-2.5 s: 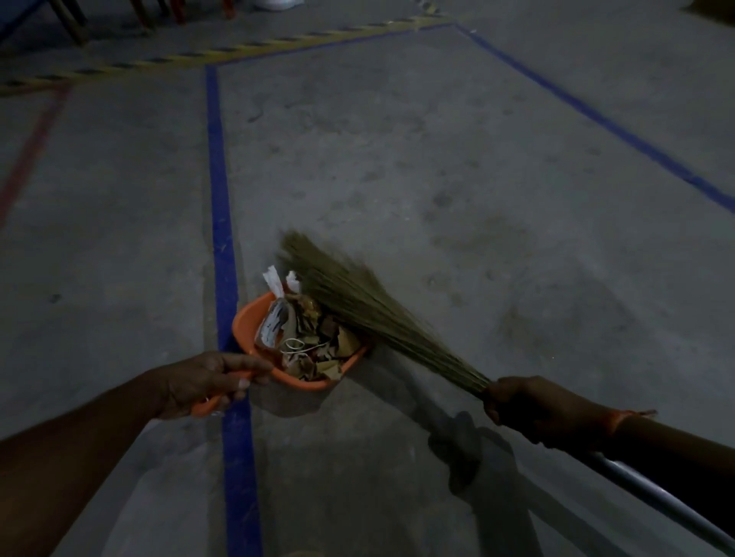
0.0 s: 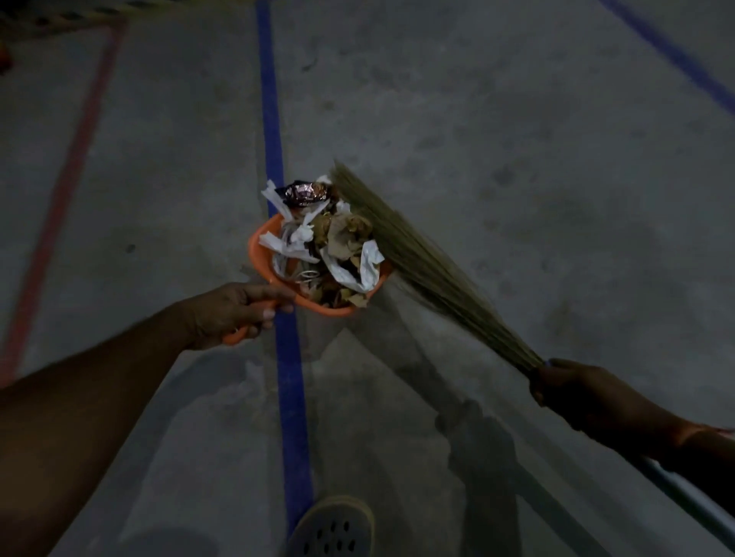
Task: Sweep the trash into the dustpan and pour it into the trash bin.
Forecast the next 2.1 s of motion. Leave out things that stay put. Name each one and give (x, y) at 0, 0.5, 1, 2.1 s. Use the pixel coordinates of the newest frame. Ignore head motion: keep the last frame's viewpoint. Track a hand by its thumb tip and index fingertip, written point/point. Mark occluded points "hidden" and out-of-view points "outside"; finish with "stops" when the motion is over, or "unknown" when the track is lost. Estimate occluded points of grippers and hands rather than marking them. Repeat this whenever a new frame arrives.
orange plastic dustpan: (312, 266) (80, 337) hidden hidden
pile of paper and cardboard trash: (327, 241) (85, 276) hidden hidden
curved white paper strip: (356, 270) (175, 310) hidden hidden
twisted white paper strip: (285, 245) outside hidden hidden
left hand: (269, 316)/(291, 300) outside/(41, 431) unknown

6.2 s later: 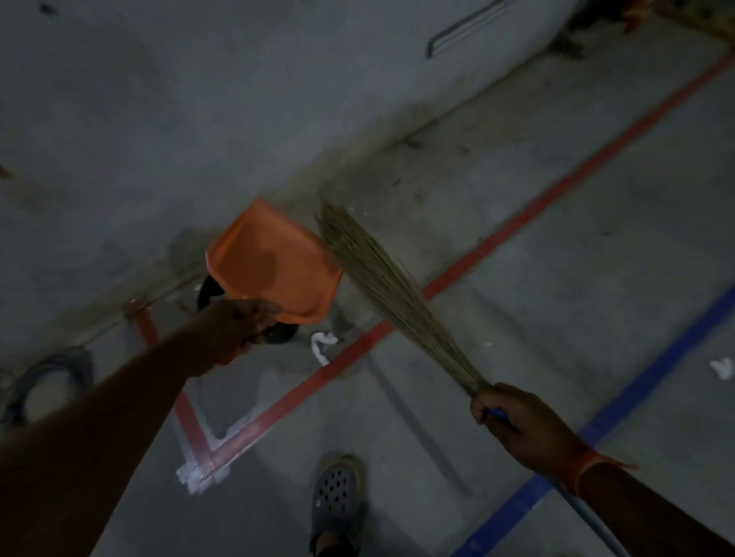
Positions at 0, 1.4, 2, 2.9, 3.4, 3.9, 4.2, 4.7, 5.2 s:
orange plastic dustpan: (273, 264) outside (601, 351) (436, 372) (361, 382) (287, 429) (238, 478) (121, 474) (114, 466)
grass broom with grey-blue handle: (448, 354) outside (725, 475) (613, 384) (494, 395) (442, 401) (366, 440) (197, 397) (185, 353)
small crumpled white paper scrap: (721, 368) outside (674, 341) (524, 286) (452, 310) (384, 333) (345, 347) stops
twisted white paper strip: hidden hidden hidden hidden hidden hidden hidden (138, 346) (154, 336)
left hand: (255, 328)/(270, 317) (716, 432)/outside (576, 410)/(597, 400) (423, 431)/(433, 421) (350, 440)/(360, 431) (292, 503)/(304, 480) outside/(263, 532) (133, 549)/(142, 521) (123, 534)/(130, 510)
right hand: (493, 420)/(480, 418) outside outside/(733, 522) (626, 417)/(615, 412) (512, 430)/(507, 430) (495, 433)/(481, 438) (411, 467)/(403, 478) (221, 415)/(208, 423) (194, 365)/(190, 367)

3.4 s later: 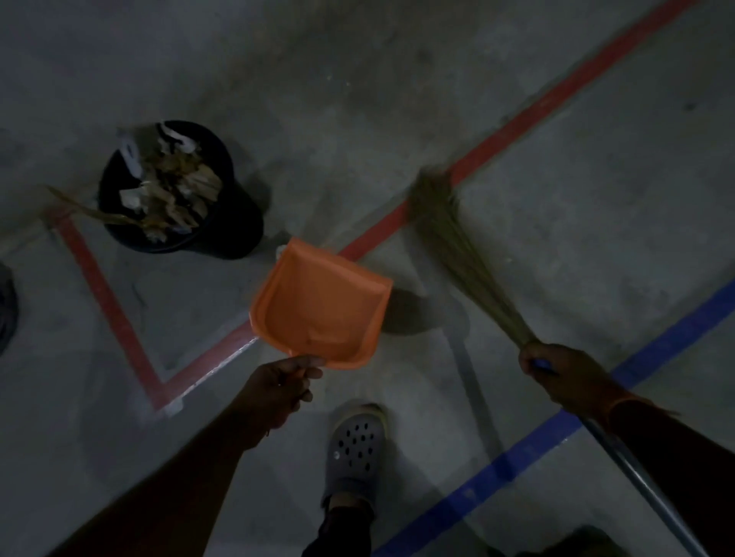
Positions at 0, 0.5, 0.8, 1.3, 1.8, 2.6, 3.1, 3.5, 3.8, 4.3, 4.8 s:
orange plastic dustpan: (322, 306) (204, 370) (138, 435) outside outside outside outside outside outside outside outside
grass broom with grey-blue handle: (511, 324) (435, 333) (314, 389) (68, 325) (75, 266) (73, 354) (29, 264) (77, 295) (114, 354) (42, 396) (145, 411)
small crumpled white paper scrap: (458, 213) (367, 246) (318, 263) stops
twisted white paper strip: hidden hidden hidden outside (5, 239) outside (43, 301) (107, 289) (126, 266) (181, 267) (181, 267)
left hand: (304, 383)/(319, 371) (213, 468)/(228, 440) (160, 538)/(174, 504) (8, 517)/(13, 485) (12, 491)/(18, 464) outside outside outside outside outside outside
right hand: (533, 372)/(526, 372) (513, 381)/(493, 389) (381, 429)/(365, 448) (109, 351)/(87, 362) (94, 283)/(85, 285) (114, 382)/(92, 392) (58, 281)/(45, 285) (109, 308)/(99, 318) (153, 373)/(136, 385) (75, 417)/(69, 431) (177, 435)/(163, 451)

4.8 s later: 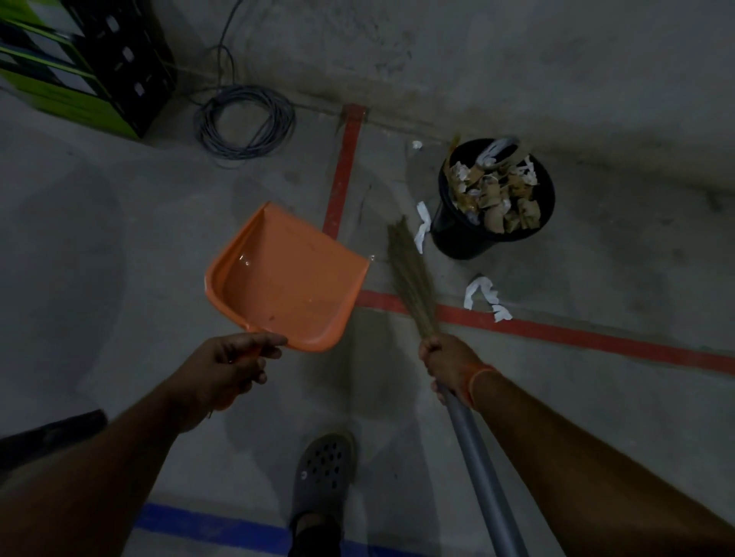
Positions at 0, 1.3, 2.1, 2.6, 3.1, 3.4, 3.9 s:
orange plastic dustpan: (288, 278) (273, 217) (311, 358) (309, 352) (295, 287) (318, 304) (358, 399)
grass broom with grey-blue handle: (427, 325) (399, 184) (493, 433) (459, 359) (426, 253) (454, 316) (540, 479)
twisted white paper strip: (421, 226) (421, 226) (437, 336) (451, 335) stops
left hand: (259, 364)/(282, 343) (247, 279)/(265, 265) (272, 457)/(300, 434) (273, 448)/(299, 428) (263, 369)/(285, 351) (285, 390)/(309, 371) (316, 502)/(345, 478)
right hand: (431, 358)/(420, 361) (396, 203)/(395, 201) (496, 484)/(484, 476) (457, 395)/(442, 399) (423, 268)/(423, 264) (449, 342)/(447, 341) (549, 525)/(538, 532)

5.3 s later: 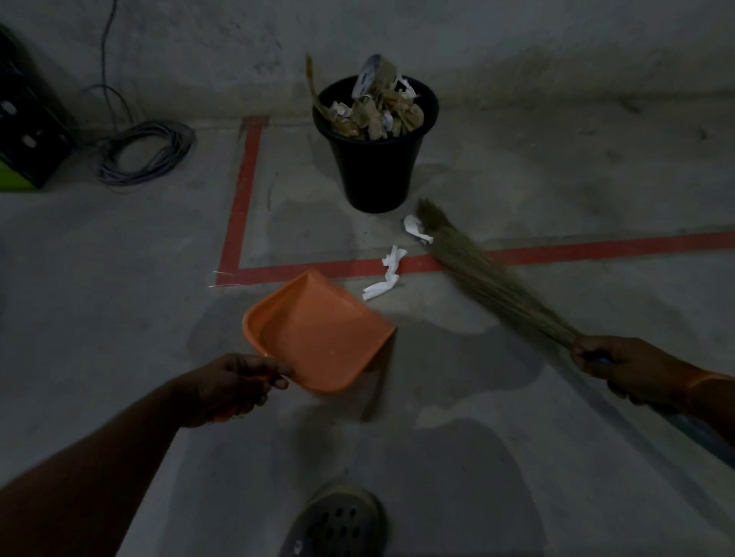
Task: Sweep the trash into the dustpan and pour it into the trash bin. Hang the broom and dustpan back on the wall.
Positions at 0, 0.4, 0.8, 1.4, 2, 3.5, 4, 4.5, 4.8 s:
orange plastic dustpan: (319, 332) (336, 322) (330, 321) (317, 313) (284, 117) hidden outside outside (250, 0)
grass broom with grey-blue handle: (546, 322) (543, 368) (538, 406) (527, 415) (553, 255) (552, 115) (609, 77) (618, 92) (640, 131)
curved white paper strip: (416, 229) (388, 257) (370, 270) (322, 258) (297, 70) hidden (373, 70) stops
twisted white paper strip: (386, 276) (386, 297) (376, 320) (345, 324) (330, 165) hidden (353, 126) stops
left hand: (264, 388)/(287, 377) (298, 374)/(319, 360) (300, 377)/(322, 362) (291, 370)/(312, 351) (253, 193)/(284, 171) unknown
right hand: (595, 367)/(586, 370) (606, 414)/(599, 424) (606, 460)/(606, 468) (602, 477)/(606, 491) (646, 321)/(643, 336) (617, 161)/(606, 171) (668, 144)/(655, 150) (668, 172)/(664, 182) (673, 229)/(673, 229)

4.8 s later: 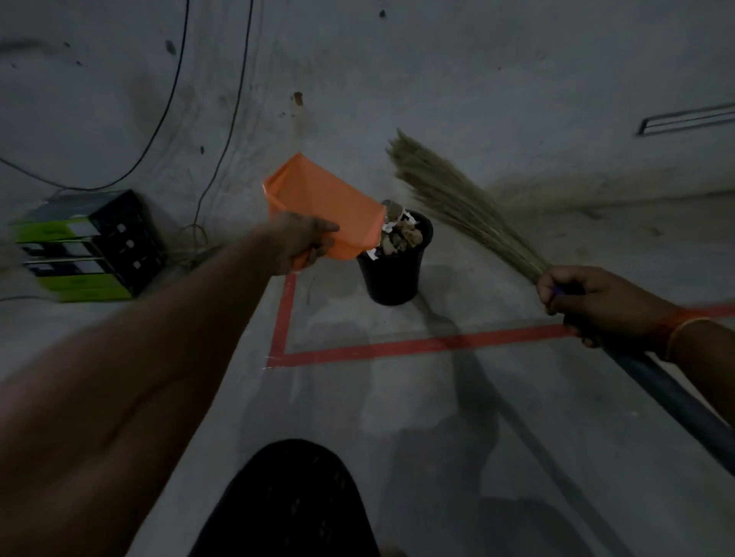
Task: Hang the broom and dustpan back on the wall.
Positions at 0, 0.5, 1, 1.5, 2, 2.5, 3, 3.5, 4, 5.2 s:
orange plastic dustpan: (324, 207) (425, 186) (542, 211) outside hidden hidden hidden hidden hidden hidden
grass broom with grey-blue handle: (523, 257) (665, 293) (732, 349) hidden hidden hidden hidden hidden hidden hidden
left hand: (321, 238)/(337, 231) (425, 239)/(439, 219) (516, 281)/(535, 266) outside unknown
right hand: (555, 306)/(550, 305) (673, 350)/(677, 342) (732, 398)/outside unknown

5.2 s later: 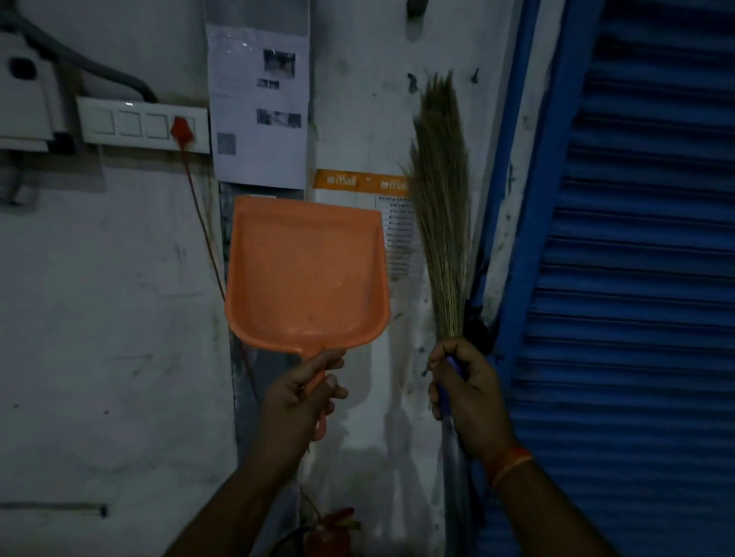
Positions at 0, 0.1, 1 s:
orange plastic dustpan: (307, 273) (321, 252) (385, 189)
grass broom with grey-blue handle: (449, 322) (455, 295) (450, 164)
left hand: (329, 379)/(337, 353) (337, 355)/(344, 331) (308, 200)/(325, 206)
right hand: (439, 359)/(434, 367) (441, 330)/(437, 336) (431, 196)/(429, 182)

